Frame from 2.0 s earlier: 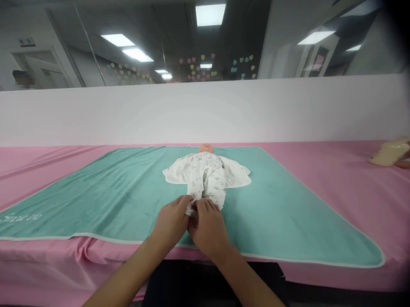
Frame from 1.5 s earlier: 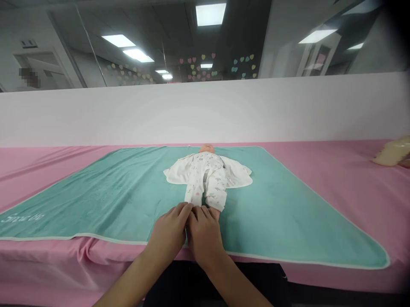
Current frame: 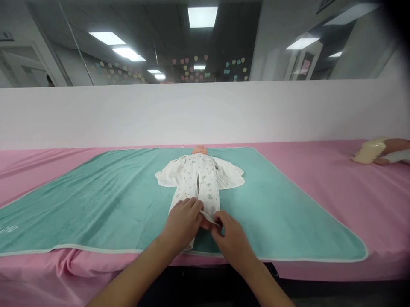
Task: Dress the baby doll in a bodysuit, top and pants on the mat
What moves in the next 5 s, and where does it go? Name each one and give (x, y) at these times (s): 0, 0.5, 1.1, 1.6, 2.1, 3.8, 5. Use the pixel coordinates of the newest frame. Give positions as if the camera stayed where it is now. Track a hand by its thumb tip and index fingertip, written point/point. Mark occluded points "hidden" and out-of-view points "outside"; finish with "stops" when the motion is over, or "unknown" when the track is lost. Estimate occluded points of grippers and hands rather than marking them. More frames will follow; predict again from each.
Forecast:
white patterned baby pants: (198, 184) (196, 197) (195, 200) stops
left hand: (196, 213)/(201, 213) (194, 258)/(200, 261) (195, 220)/(196, 224) (167, 172)/(166, 169) (165, 171)/(165, 172) (200, 155)/(197, 155) (186, 179)/(192, 175)
right hand: (217, 225)/(217, 226) (224, 256)/(218, 260) (213, 246)/(204, 229) (223, 196)/(218, 193) (232, 171)/(235, 174) (232, 171)/(237, 174) (215, 151)/(215, 154)

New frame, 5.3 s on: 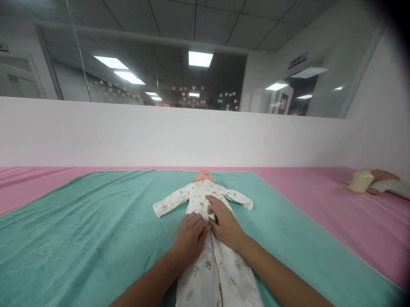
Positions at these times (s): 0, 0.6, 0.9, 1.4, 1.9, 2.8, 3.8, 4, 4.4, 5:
left hand: (207, 225)/(207, 232) (199, 214)/(195, 226) (181, 203)/(179, 214) (157, 202)/(153, 204) (163, 202)/(158, 196) (154, 202)/(151, 194) (208, 226)/(212, 217) (208, 227)/(213, 216) (206, 221)/(209, 224) (207, 220)/(206, 224)
right hand: (214, 220)/(207, 215) (224, 219)/(214, 219) (224, 223)/(214, 224) (251, 198)/(253, 202) (254, 194)/(255, 194) (255, 195)/(256, 186) (220, 211)/(218, 210) (222, 211)/(218, 212) (223, 212)/(216, 210) (223, 222)/(214, 212)

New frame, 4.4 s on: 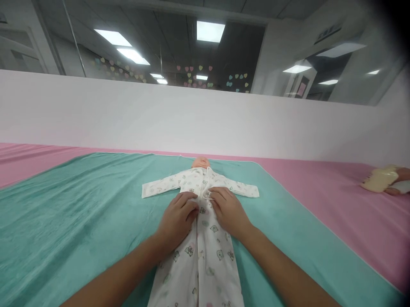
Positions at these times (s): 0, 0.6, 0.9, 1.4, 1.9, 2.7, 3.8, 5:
left hand: (194, 208)/(198, 212) (195, 208)/(194, 212) (197, 210)/(198, 214) (195, 201)/(197, 207) (199, 168)/(199, 172) (200, 166)/(201, 168) stops
right hand: (214, 201)/(208, 198) (213, 212)/(204, 200) (213, 216)/(205, 211) (205, 210)/(200, 196) (205, 167)/(207, 171) (204, 163)/(205, 170) (202, 168)/(203, 167) (204, 168)/(205, 168)

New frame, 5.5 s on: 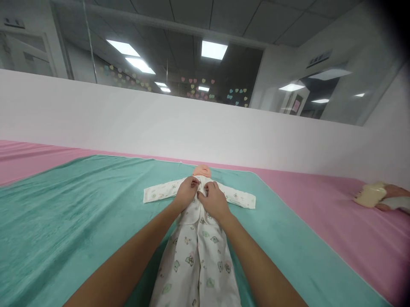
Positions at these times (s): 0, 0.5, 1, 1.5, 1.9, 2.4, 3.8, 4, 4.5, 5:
left hand: (197, 185)/(200, 183) (203, 185)/(204, 187) (202, 185)/(204, 187) (202, 185)/(204, 187) (203, 185)/(205, 187) (202, 186)/(203, 186) (203, 184)/(203, 186) (204, 185)/(203, 186) (205, 186)/(202, 185) (201, 190)/(200, 183)

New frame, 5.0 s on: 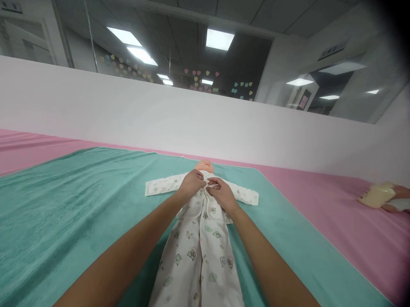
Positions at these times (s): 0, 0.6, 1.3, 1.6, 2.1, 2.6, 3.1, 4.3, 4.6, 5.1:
left hand: (204, 185)/(203, 177) (203, 180)/(205, 178) (201, 178)/(207, 177) (203, 176)/(206, 174) (202, 178)/(207, 179) (203, 185)/(205, 188) (201, 194)/(203, 196) (210, 192)/(207, 190) (209, 194)/(207, 191) (206, 196)/(205, 192)
right hand: (209, 188)/(208, 180) (210, 187)/(207, 182) (212, 187)/(206, 181) (215, 184)/(213, 180) (224, 188)/(224, 191) (202, 194)/(209, 199) (209, 196)/(213, 201) (210, 193)/(210, 196) (208, 198)/(209, 196) (207, 200)/(208, 194)

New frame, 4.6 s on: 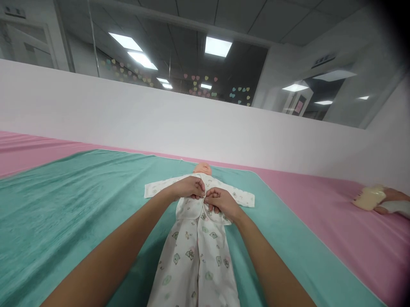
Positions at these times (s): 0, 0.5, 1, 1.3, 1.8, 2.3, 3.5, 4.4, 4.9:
left hand: (207, 195)/(205, 193) (204, 198)/(203, 194) (203, 195)/(205, 192) (200, 198)/(204, 192) (192, 180)/(195, 176) (171, 180)/(167, 186) (200, 180)/(205, 176) (200, 185)/(210, 181) (199, 183)/(207, 178)
right hand: (206, 200)/(207, 198) (205, 202)/(206, 196) (205, 203)/(205, 195) (206, 199)/(205, 194) (215, 191)/(212, 190) (248, 198)/(250, 195) (252, 199)/(251, 203) (254, 201)/(252, 200) (255, 201)/(253, 199)

